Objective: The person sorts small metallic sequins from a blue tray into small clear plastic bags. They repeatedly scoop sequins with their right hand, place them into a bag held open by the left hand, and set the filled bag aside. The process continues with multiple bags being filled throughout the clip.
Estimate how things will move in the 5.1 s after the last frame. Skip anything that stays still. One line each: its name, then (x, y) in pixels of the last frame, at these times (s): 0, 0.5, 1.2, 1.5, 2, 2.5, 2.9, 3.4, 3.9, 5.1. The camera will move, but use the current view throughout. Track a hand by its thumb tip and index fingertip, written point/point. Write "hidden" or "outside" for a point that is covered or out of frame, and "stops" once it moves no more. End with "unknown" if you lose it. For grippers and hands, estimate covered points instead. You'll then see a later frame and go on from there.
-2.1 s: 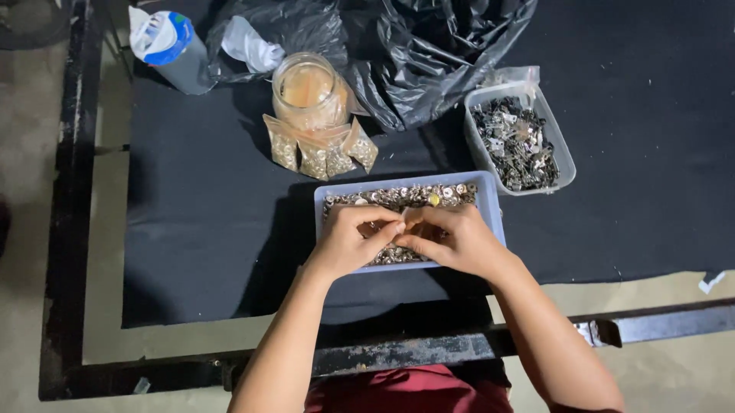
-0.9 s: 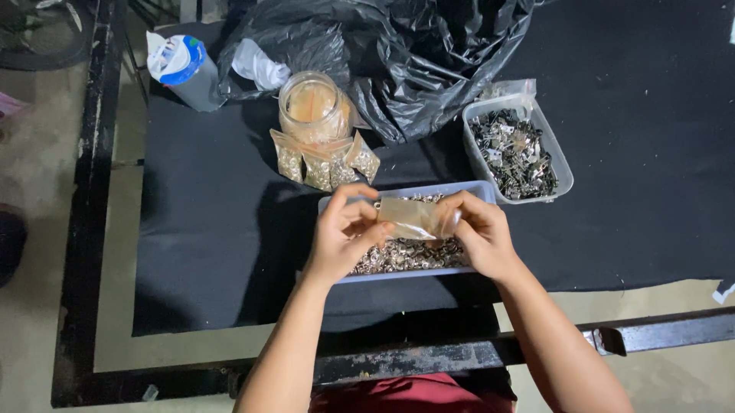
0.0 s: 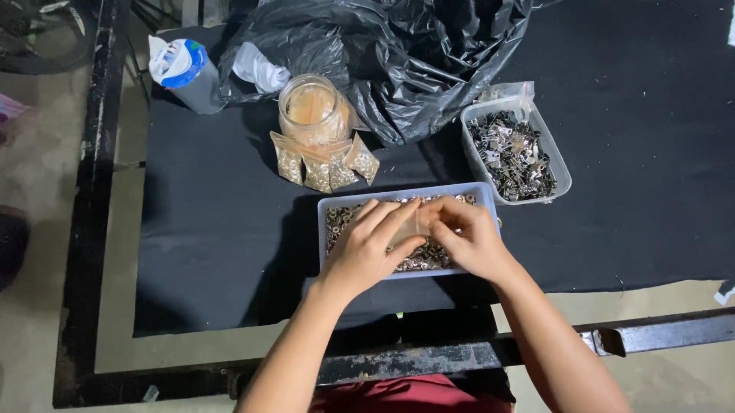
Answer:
small clear plastic bag: (408, 227) (404, 229) (401, 238) (382, 224) (381, 216) (369, 220) (383, 228) (367, 221) (367, 223) (373, 227)
left hand: (427, 240)/(424, 199) (418, 247)/(416, 223) (422, 256)/(415, 215) (400, 232)/(394, 207) (401, 223)/(392, 193) (389, 225)/(387, 204) (401, 235)/(401, 214) (386, 226)/(384, 210) (390, 230)/(389, 215) (390, 235)/(393, 214)
right hand: (430, 223)/(420, 220) (416, 228)/(401, 229) (423, 233)/(412, 235) (428, 217)/(424, 209) (410, 255)/(401, 242) (398, 266)/(388, 251) (409, 247)/(407, 239) (398, 267)/(385, 245) (405, 254)/(404, 243) (404, 247)/(401, 239)

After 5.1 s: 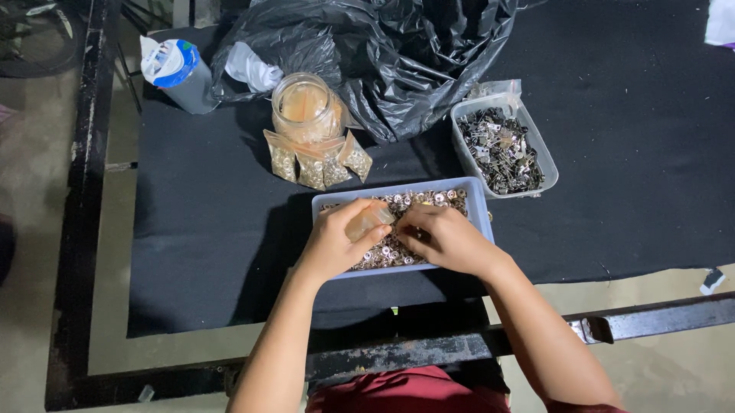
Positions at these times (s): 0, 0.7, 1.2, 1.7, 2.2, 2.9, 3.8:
small clear plastic bag: (369, 220) (370, 222) (378, 235) (361, 212) (368, 218) stops
left hand: (386, 228)/(388, 207) (386, 230)/(385, 208) (394, 245)/(391, 224) (375, 214)/(380, 202) (385, 221)/(386, 205) stops
right hand: (399, 239)/(396, 232) (401, 225)/(397, 222) (403, 232)/(400, 223) (418, 219)/(412, 224) (398, 242)/(393, 229) (391, 261)/(384, 244) (405, 232)/(409, 223)

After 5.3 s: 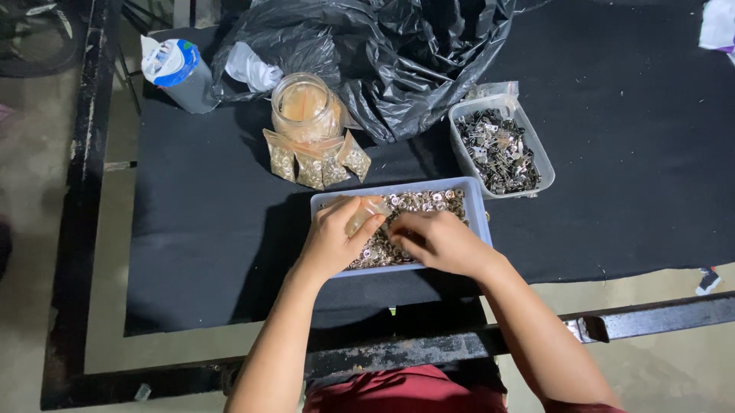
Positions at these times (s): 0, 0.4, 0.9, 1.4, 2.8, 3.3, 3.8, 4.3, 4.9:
small clear plastic bag: (365, 213) (367, 214) (374, 229) (374, 234) (459, 229) (446, 224) (469, 254) (443, 211) (427, 200)
left hand: (385, 214)/(373, 212) (382, 217)/(375, 208) (394, 230)/(390, 218) (397, 240)/(387, 228) (356, 224)/(377, 232) (260, 231)/(266, 223) (285, 198)/(281, 181) (412, 246)/(413, 225) (400, 231)/(397, 229)
right hand: (395, 243)/(389, 234) (400, 235)/(396, 229) (402, 227)/(403, 226) (394, 234)/(385, 235) (498, 230)/(488, 227) (461, 228)/(463, 224) (468, 241)/(479, 249) (444, 214)/(420, 180) (421, 210)/(412, 188)

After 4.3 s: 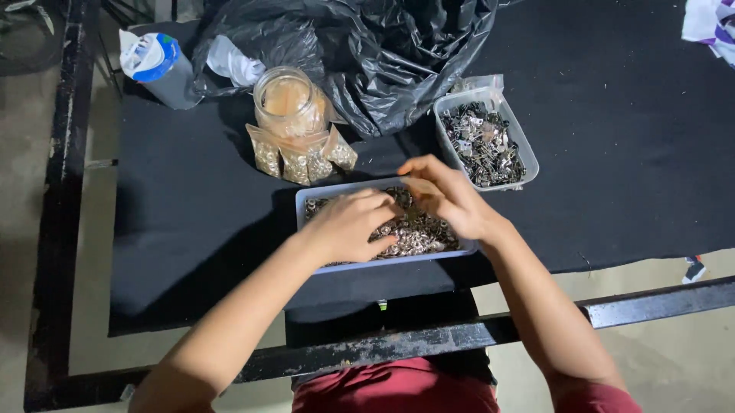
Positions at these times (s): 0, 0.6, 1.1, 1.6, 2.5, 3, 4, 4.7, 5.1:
small clear plastic bag: (427, 203) (411, 192) (418, 193) (415, 199) (426, 190) (418, 194) (406, 204) (440, 183) (417, 202)
left hand: (398, 239)/(398, 218) (386, 224)/(383, 223) (392, 223)/(395, 220) (404, 222)/(406, 216) (389, 207)/(393, 200) (390, 207)/(398, 203) (379, 231)/(383, 220) (374, 221)/(385, 215) (384, 223)/(389, 216)
right hand: (428, 206)/(404, 173) (405, 202)/(396, 181) (419, 199)/(401, 184) (407, 214)/(414, 195) (410, 202)/(407, 191) (412, 207)/(403, 177) (399, 220)/(389, 185) (428, 192)/(438, 190) (406, 209)/(398, 187)

